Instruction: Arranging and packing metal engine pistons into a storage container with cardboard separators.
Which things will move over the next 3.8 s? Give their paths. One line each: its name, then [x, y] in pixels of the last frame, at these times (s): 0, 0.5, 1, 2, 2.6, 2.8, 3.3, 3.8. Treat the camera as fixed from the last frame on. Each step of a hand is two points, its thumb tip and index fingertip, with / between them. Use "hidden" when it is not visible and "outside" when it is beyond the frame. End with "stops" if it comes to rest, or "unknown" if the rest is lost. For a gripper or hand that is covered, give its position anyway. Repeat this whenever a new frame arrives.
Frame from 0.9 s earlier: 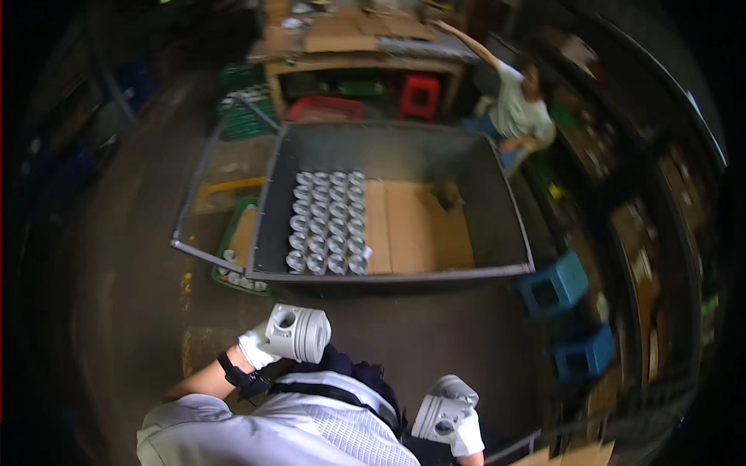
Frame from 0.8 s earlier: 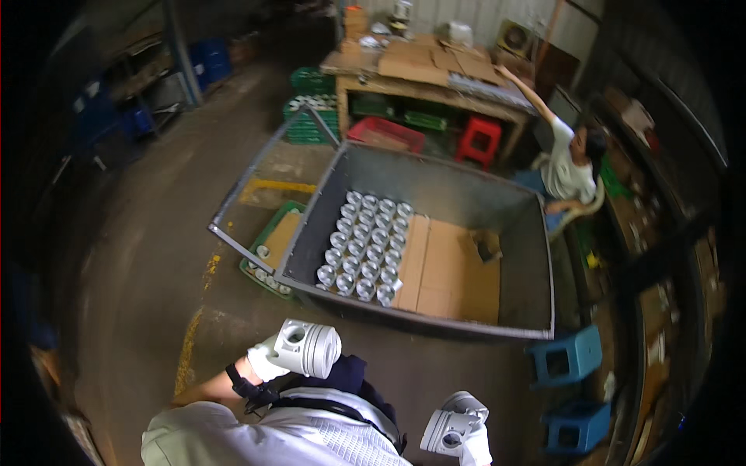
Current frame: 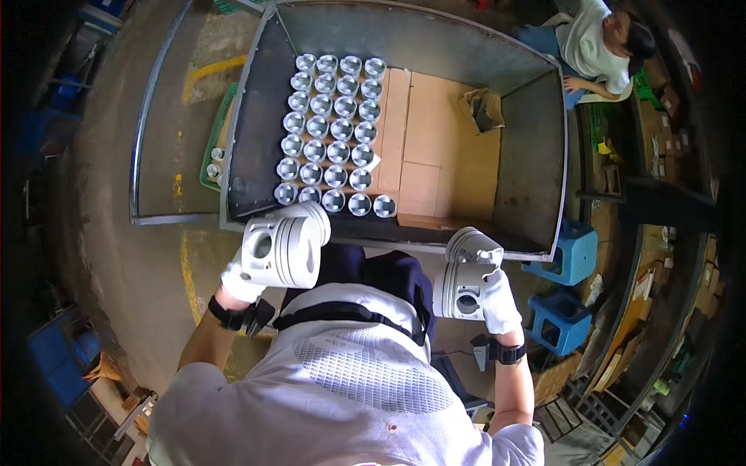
pair of silver engine pistons: [286, 245] [271, 289] [288, 310] [237, 315] [242, 254] [253, 252] [257, 269] [301, 290]
pair of silver engine pistons: [466, 277] [456, 215] [472, 139] [292, 13] [437, 264] [450, 281] [454, 232] [410, 183]
left hand: [300, 264]/[303, 253] [248, 278]/[259, 265] [279, 308]/[280, 292] [247, 368]/[244, 356] [242, 251]/[257, 238] [256, 254]/[270, 239] [228, 263]/[249, 253] [303, 310]/[286, 285]
right hand: [476, 284]/[475, 262] [466, 217]/[461, 196] [487, 133]/[473, 92] [310, 12]/[297, 10] [446, 262]/[432, 250] [459, 269]/[450, 264] [459, 228]/[454, 223] [420, 179]/[418, 176]

